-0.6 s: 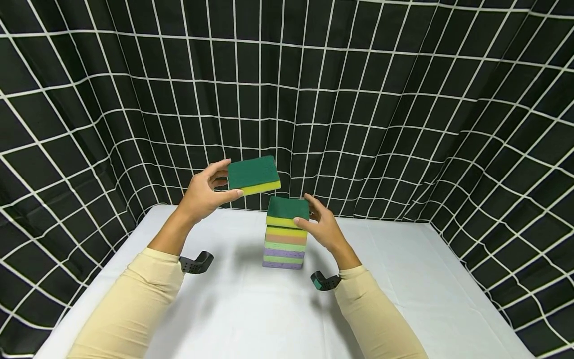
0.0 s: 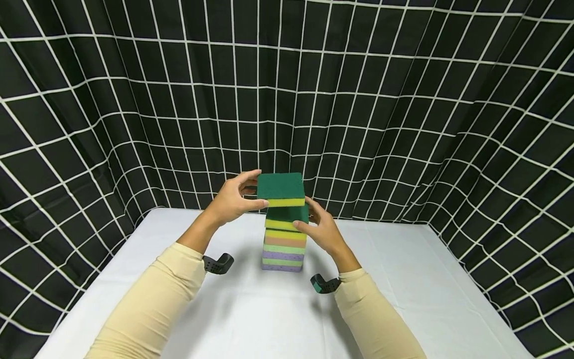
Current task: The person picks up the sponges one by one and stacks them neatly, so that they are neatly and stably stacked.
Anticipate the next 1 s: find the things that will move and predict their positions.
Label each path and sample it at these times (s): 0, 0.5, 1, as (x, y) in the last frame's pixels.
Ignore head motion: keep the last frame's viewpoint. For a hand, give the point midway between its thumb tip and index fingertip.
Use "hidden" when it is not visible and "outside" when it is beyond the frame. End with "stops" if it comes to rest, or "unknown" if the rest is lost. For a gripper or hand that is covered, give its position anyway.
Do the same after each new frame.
green and yellow sponge: (281, 188) (287, 197) (288, 203)
left hand: (270, 186) (277, 194) (279, 199)

